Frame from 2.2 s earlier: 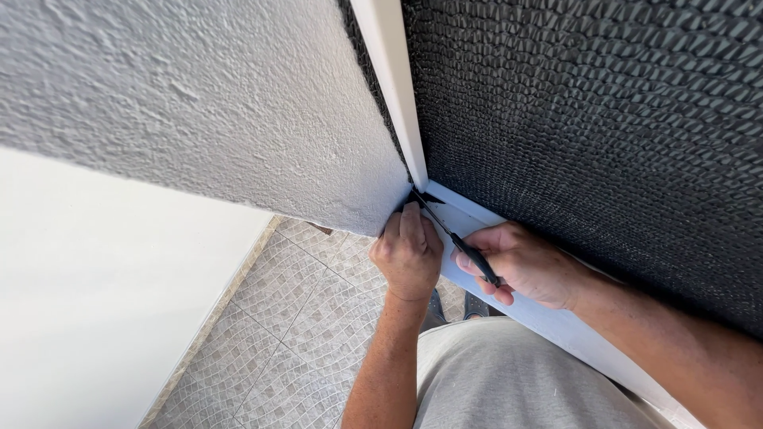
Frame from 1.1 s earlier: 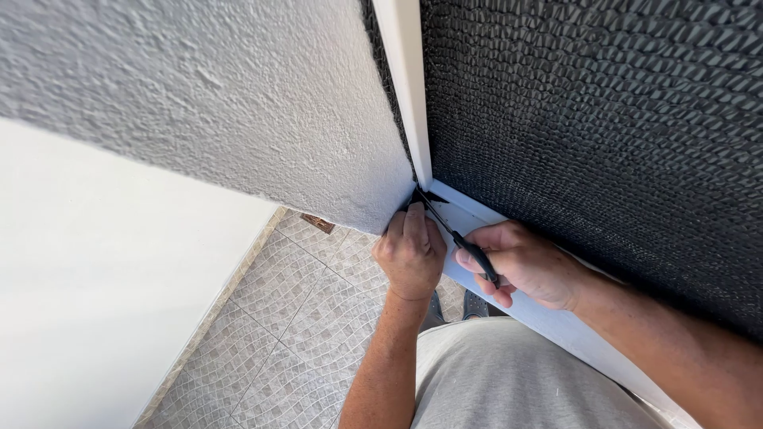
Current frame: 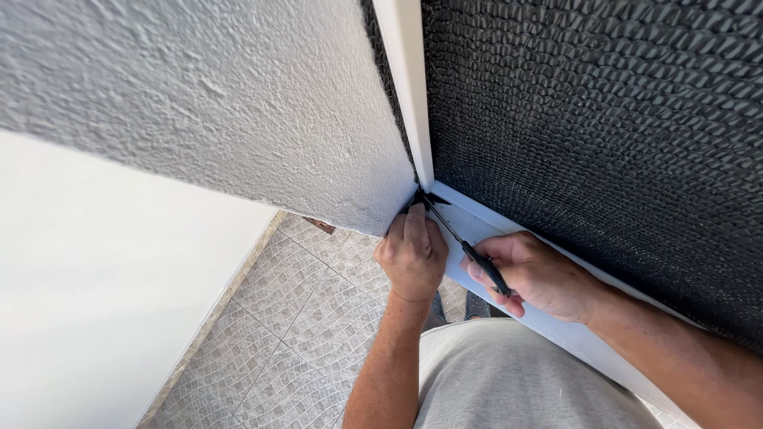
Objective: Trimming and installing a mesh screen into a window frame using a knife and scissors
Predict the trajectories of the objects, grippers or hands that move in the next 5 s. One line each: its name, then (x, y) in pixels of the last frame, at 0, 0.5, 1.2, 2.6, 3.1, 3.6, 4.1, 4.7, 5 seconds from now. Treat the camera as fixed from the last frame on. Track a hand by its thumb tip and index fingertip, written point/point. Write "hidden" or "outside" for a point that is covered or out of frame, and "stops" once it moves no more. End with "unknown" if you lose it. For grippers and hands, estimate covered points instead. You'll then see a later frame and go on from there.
black-handled scissors: (466, 247) (475, 257) (495, 265) (486, 306) (408, 285) (383, 280) (389, 269) (387, 265) (384, 280)
small scrap of black mesh: (418, 199) (421, 200) (428, 207) (432, 217) (416, 215) (418, 226) (425, 226) (420, 230) (420, 234)
left hand: (416, 218)/(420, 208) (419, 220)/(419, 212) (422, 233)/(426, 219) (435, 251)/(448, 232) (412, 289)/(430, 253) (410, 279)/(426, 252) (411, 277)/(432, 254) (407, 274)/(431, 254) (408, 281)/(426, 260)
right hand: (467, 276)/(470, 283) (482, 293)/(480, 294) (500, 300)/(486, 293) (485, 336)/(460, 323) (409, 305)/(380, 296) (371, 288)/(361, 311) (374, 272)/(369, 292) (371, 270)/(369, 291) (373, 289)/(363, 309)

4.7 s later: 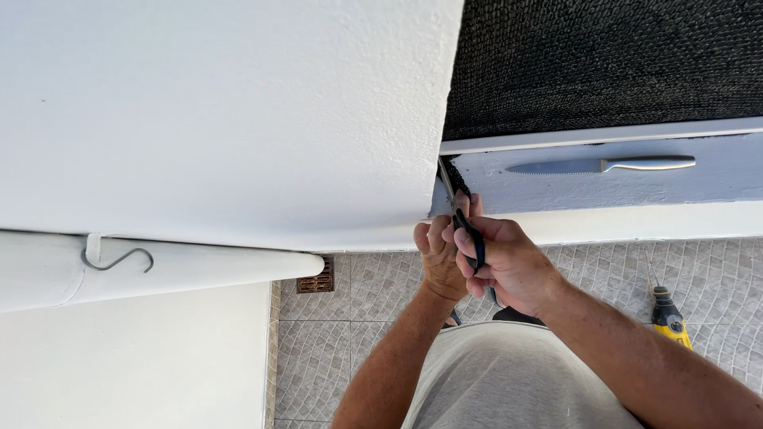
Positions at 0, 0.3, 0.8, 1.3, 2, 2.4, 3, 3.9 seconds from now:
black-handled scissors: (460, 217) (471, 228) (465, 207) (471, 225) (470, 216) (471, 216) (502, 239) (549, 199)
small scrap of black mesh: (457, 181) (458, 186) (447, 178) (459, 187) (451, 179) (453, 180) (454, 185) (443, 169)
left hand: (472, 225)/(479, 196) (475, 233)/(478, 203) (473, 232)/(479, 206) (477, 232)/(478, 204) (476, 234)/(479, 202) (478, 235)/(480, 206) (493, 240)/(475, 205) (456, 189)/(445, 181)
right hand: (450, 230)/(459, 252) (468, 241)/(469, 268) (458, 223)/(460, 248) (465, 236)/(469, 270) (462, 229)/(471, 251) (464, 228)/(473, 245) (497, 253)/(506, 279) (565, 229)/(547, 224)

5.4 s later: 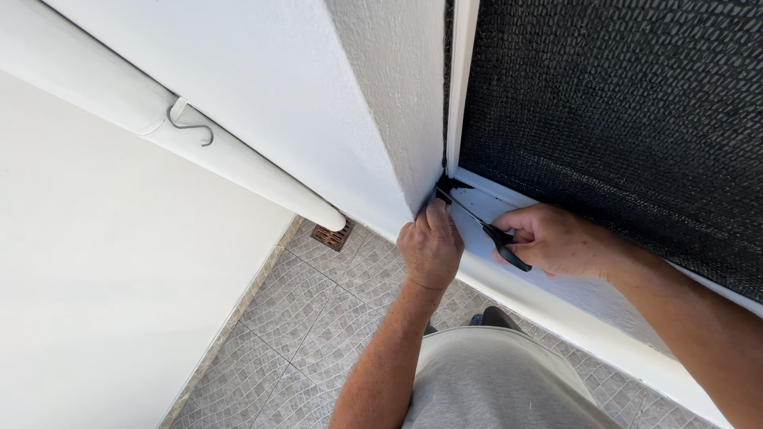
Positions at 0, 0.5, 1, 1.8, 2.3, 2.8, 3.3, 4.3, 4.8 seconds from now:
black-handled scissors: (489, 229) (499, 226) (508, 241) (445, 258) (409, 236) (405, 233) stops
small scrap of black mesh: (442, 194) (448, 196) (457, 191) (445, 189) (451, 199) (455, 203) stops
left hand: (447, 210)/(444, 211) (443, 222)/(450, 219) (460, 224)/(471, 204) (435, 242)/(447, 208) (442, 258)/(452, 215) (443, 264)/(453, 218) (445, 264)/(455, 222) (440, 260)/(453, 219) (441, 258)/(454, 219)
right hand: (498, 256)/(490, 252) (510, 248)/(491, 246) (519, 262)/(495, 266) (449, 277)/(418, 269) (399, 245)/(386, 249) (397, 236)/(383, 254) (391, 235)/(382, 249) (390, 238)/(382, 239) (391, 233)/(383, 236)

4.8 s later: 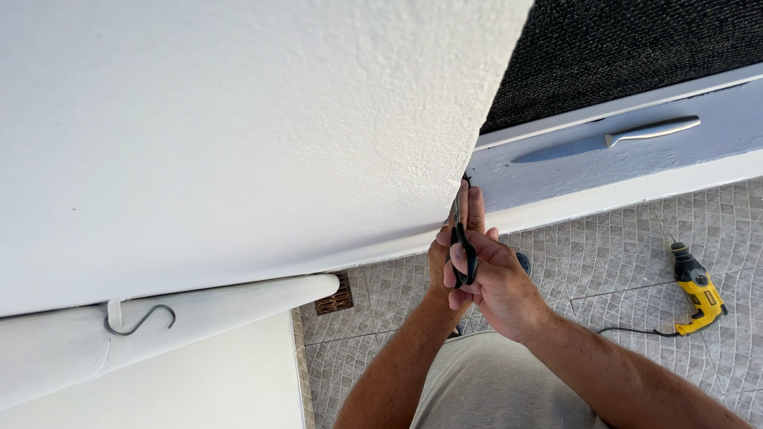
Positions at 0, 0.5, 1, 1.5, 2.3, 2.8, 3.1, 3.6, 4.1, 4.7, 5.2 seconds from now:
black-handled scissors: (459, 230) (455, 216) (455, 216) (457, 215) (459, 208) (465, 208) (502, 230) (554, 210) (566, 165) (538, 162) (543, 158)
small scrap of black mesh: (466, 179) (462, 177) (461, 176) (463, 176) (461, 180) (461, 181) (456, 185) (455, 174) (446, 172) (454, 176) (443, 170)
left hand: (492, 229)/(478, 188) (484, 239)/(477, 196) (475, 237)/(475, 195) (477, 236)/(476, 195) (483, 234)/(480, 195) (485, 234)/(482, 195) (488, 238)/(476, 206) (498, 198)/(463, 171) (466, 188)/(463, 187) (472, 194)/(469, 193) (462, 195)/(462, 189)
right hand: (452, 243)/(441, 252) (449, 228)/(437, 235) (446, 228)/(437, 238) (445, 227)/(438, 241) (451, 218)/(446, 237) (460, 218)/(462, 241) (505, 238)/(504, 268) (566, 227)/(561, 246) (602, 187)/(582, 181) (569, 178)/(560, 178) (567, 176)/(567, 178)

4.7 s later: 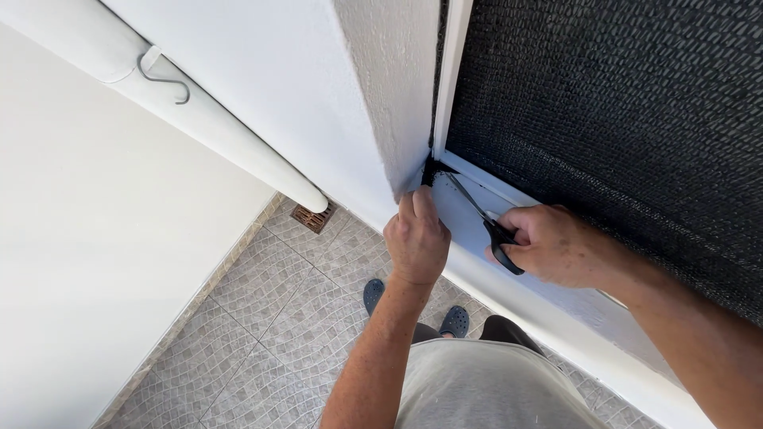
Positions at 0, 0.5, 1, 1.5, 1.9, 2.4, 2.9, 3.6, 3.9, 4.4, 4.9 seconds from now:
black-handled scissors: (490, 223) (490, 218) (473, 200) (472, 198) (472, 200) (471, 202) (475, 207) (500, 228) (481, 227) (452, 270) (422, 222)
small scrap of black mesh: (428, 176) (431, 169) (430, 172) (435, 170) (434, 172) (434, 172) (436, 174) (438, 162) (445, 160) hidden hidden
left hand: (427, 200)/(427, 199) (426, 200)/(430, 195) (431, 194)/(430, 181) (433, 194)/(434, 181) (431, 195)/(433, 183) (429, 193)/(432, 184) (431, 192)/(432, 186) (431, 185)/(431, 180) (445, 176)/(440, 182) (456, 174)/(463, 175) (465, 184)/(463, 180)
right hand: (496, 252)/(495, 250) (490, 245)/(493, 250) (473, 220)/(488, 234) (476, 220)/(482, 229) (478, 224)/(482, 231) (478, 227)/(485, 234) (481, 230)/(491, 240) (501, 246)/(502, 268) (487, 236)/(472, 268) (445, 295)/(450, 289) (405, 245)/(433, 246)

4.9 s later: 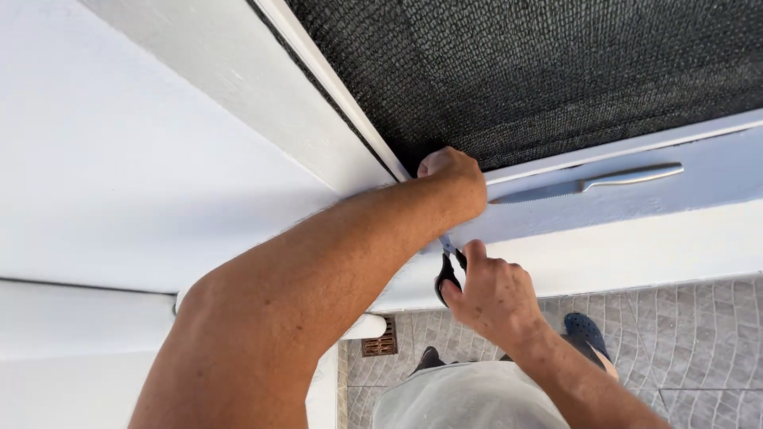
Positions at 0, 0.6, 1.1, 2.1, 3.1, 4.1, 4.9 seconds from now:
black-handled scissors: (448, 254) (425, 262) (427, 259) (429, 256) (428, 254) (588, 253) outside
left hand: (452, 202)/(449, 201) (459, 208)/(468, 192) (462, 207)/(470, 188) (459, 214)/(469, 190) (462, 210)/(470, 190) (464, 261)/(452, 270) (485, 185)/(505, 192)
right hand: (452, 281)/(473, 264) (418, 262)/(441, 260) (419, 261)/(437, 260) (424, 263)/(438, 263) (420, 267)/(437, 261) (593, 286)/(623, 272) outside

